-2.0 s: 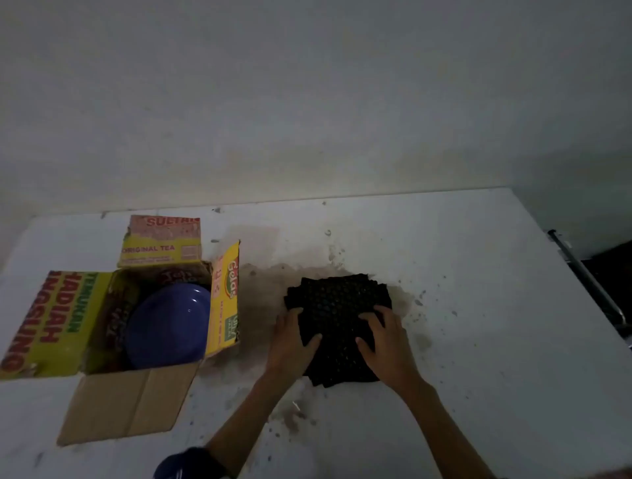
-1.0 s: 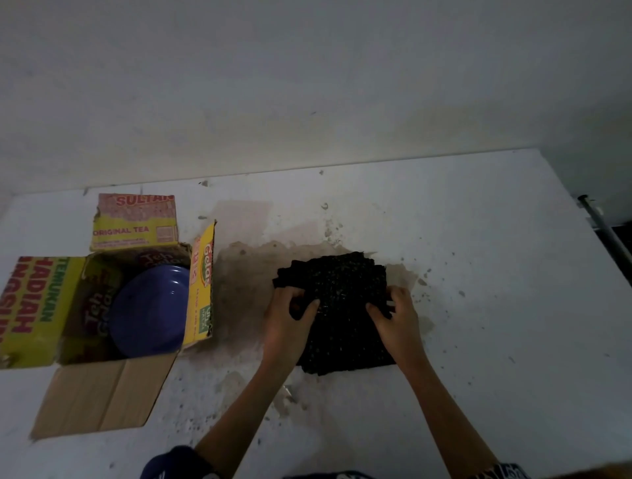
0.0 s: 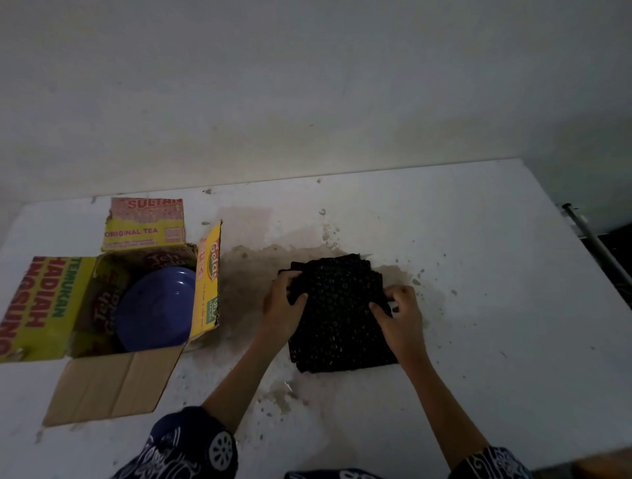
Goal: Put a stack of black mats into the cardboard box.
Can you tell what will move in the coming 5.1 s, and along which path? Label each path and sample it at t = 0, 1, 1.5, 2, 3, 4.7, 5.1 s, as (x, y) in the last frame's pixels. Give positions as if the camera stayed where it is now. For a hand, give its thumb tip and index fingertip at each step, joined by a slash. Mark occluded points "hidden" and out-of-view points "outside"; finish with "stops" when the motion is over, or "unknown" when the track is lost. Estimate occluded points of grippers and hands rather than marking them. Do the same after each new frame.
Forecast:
stack of black bubble mats: (340, 314) (333, 309) (343, 278) (240, 242) (124, 294) (163, 307) (146, 306)
left hand: (304, 291)/(301, 274) (283, 266)/(290, 274) (280, 260)/(297, 268) (134, 238)/(204, 243) (84, 285)/(86, 253) (144, 315)/(159, 279) (107, 336)/(102, 268)
right hand: (371, 304)/(380, 299) (365, 293)/(366, 298) (374, 253)/(369, 253) (288, 209)/(278, 203) (161, 283)/(153, 251) (177, 318)/(176, 278) (122, 337)/(121, 282)

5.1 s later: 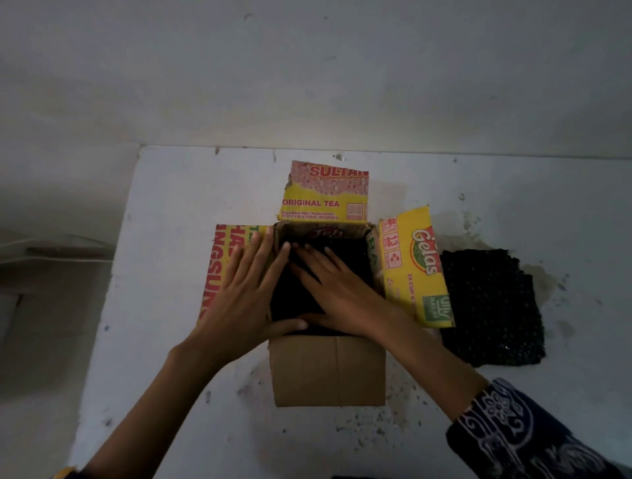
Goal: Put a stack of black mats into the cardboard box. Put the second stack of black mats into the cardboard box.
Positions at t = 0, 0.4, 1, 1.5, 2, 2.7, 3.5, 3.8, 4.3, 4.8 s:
left hand: (312, 319)/(288, 241) (311, 343)/(274, 241) (331, 303)/(320, 247) (368, 322)/(366, 254) (366, 320)/(363, 252) (318, 313)/(322, 248) (401, 313)/(392, 277) (497, 356)/(491, 343) (490, 333)/(454, 299) (477, 307)/(452, 287)
right hand: (295, 313)/(288, 254) (280, 322)/(280, 254) (341, 278)/(341, 257) (381, 279)/(383, 249) (384, 278)/(385, 248) (350, 309)/(338, 253) (426, 311)/(411, 292) (505, 330)/(488, 320) (485, 332)/(486, 304) (473, 340)/(487, 303)

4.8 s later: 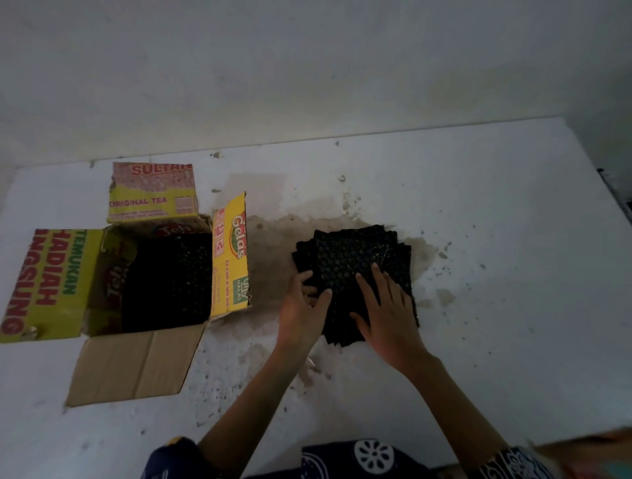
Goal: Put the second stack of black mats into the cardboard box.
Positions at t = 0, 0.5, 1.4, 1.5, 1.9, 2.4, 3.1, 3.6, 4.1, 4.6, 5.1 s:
stack of black bubble mats: (354, 279) (358, 279) (359, 281) (365, 280) (332, 289) (149, 236) (143, 274) (138, 279) (171, 282) (146, 281) (166, 278)
left hand: (328, 285)/(312, 268) (322, 263)/(306, 240) (345, 260)/(337, 265) (349, 256)/(344, 258) (285, 235)/(280, 253) (70, 201)/(38, 174) (122, 286)/(131, 247) (140, 296)/(144, 244) (150, 295)/(160, 248) (108, 321)/(101, 237) (109, 350)/(88, 246)
right hand: (352, 319)/(362, 280) (351, 318)/(362, 279) (362, 297)/(367, 277) (378, 289)/(387, 263) (411, 258)/(357, 251) (219, 211)/(213, 172) (190, 271)/(179, 241) (175, 291)/(172, 241) (203, 301)/(188, 253) (128, 312)/(129, 251) (128, 319)/(130, 251)

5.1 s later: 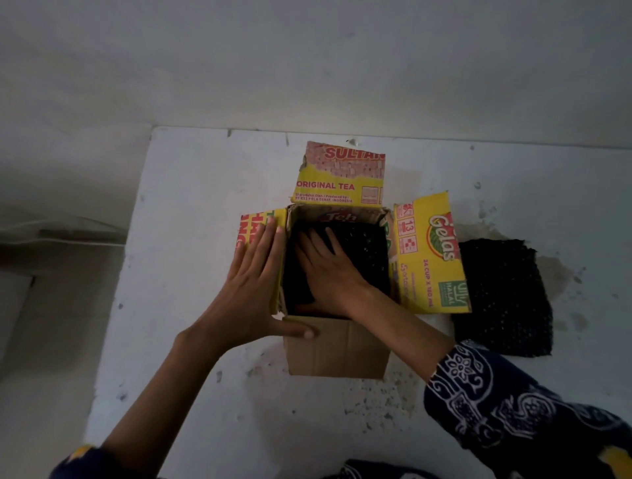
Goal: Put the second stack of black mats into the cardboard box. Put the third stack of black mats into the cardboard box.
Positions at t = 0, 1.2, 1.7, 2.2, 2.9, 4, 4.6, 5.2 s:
stack of black bubble mats: (502, 296) (502, 296) (502, 296) (502, 296) (502, 296) (493, 297) (518, 295) (499, 304)
left hand: (320, 335)/(283, 225) (374, 280)/(371, 236) (379, 297)/(377, 239) (380, 291)/(380, 244) (493, 293)/(497, 288) (470, 294)/(447, 285) (452, 302)/(446, 286) (474, 263)/(439, 262)
right hand: (286, 300)/(290, 232) (401, 255)/(401, 227) (406, 264)/(404, 231) (403, 263)/(401, 232) (500, 306)/(484, 294) (516, 308)/(524, 282) (556, 274)/(547, 276) (494, 266)/(480, 263)

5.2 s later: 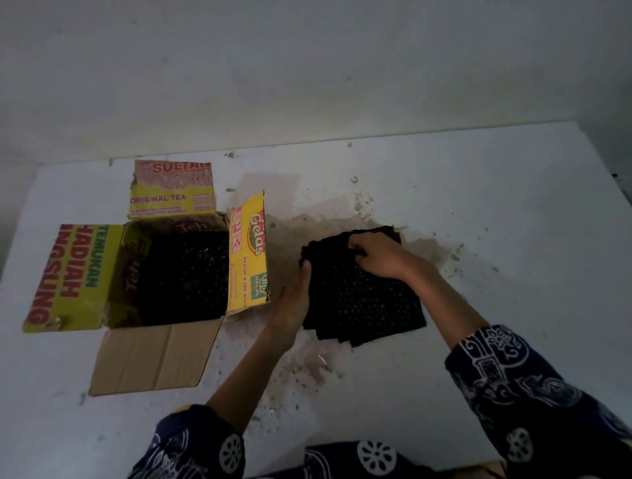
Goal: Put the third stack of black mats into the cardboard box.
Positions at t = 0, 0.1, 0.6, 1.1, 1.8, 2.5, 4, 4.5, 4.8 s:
stack of black bubble mats: (363, 291) (365, 292) (347, 279) (201, 275) (167, 275) (174, 269) (183, 274) (193, 273) (198, 272)
left hand: (311, 253)/(307, 258) (319, 260)/(311, 261) (335, 271)/(351, 264) (132, 264)/(127, 224) (123, 269)/(130, 237) (145, 287)/(141, 226) (121, 327)/(111, 244) (127, 339)/(105, 246) (126, 338)/(110, 246)
right hand: (359, 255)/(349, 253) (361, 255)/(349, 250) (380, 256)/(379, 249) (261, 256)/(254, 230) (205, 271)/(199, 238) (221, 283)/(219, 235) (136, 298)/(140, 247) (145, 316)/(150, 253) (152, 309)/(150, 252)

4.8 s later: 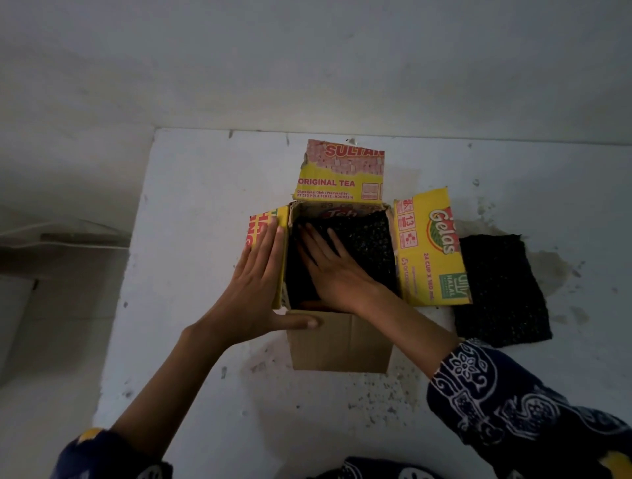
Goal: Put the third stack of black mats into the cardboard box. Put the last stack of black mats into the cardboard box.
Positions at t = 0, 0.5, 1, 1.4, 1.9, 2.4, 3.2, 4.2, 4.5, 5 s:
stack of black bubble mats: (344, 261) (342, 263) (339, 263) (342, 263) (340, 263) (339, 263) (389, 284) stops
stack of black bubble mats: (502, 288) (502, 288) (502, 288) (502, 288) (502, 288) (502, 288) (494, 289) (524, 284) (580, 264) (489, 194)
left hand: (322, 324)/(283, 226) (372, 278)/(368, 226) (371, 291)/(371, 230) (374, 278)/(372, 229) (392, 295)/(382, 235) (381, 291)/(380, 234) (501, 310)/(481, 289) (479, 285)/(451, 284) (522, 259)/(520, 275) (433, 196)/(386, 182)
right hand: (295, 292)/(295, 234) (396, 251)/(394, 228) (405, 255)/(403, 231) (406, 255)/(403, 231) (405, 256)/(403, 231) (406, 259)/(403, 235) (519, 292)/(538, 283) (560, 283)/(558, 270) (631, 267)/(610, 241) (554, 205)/(543, 181)

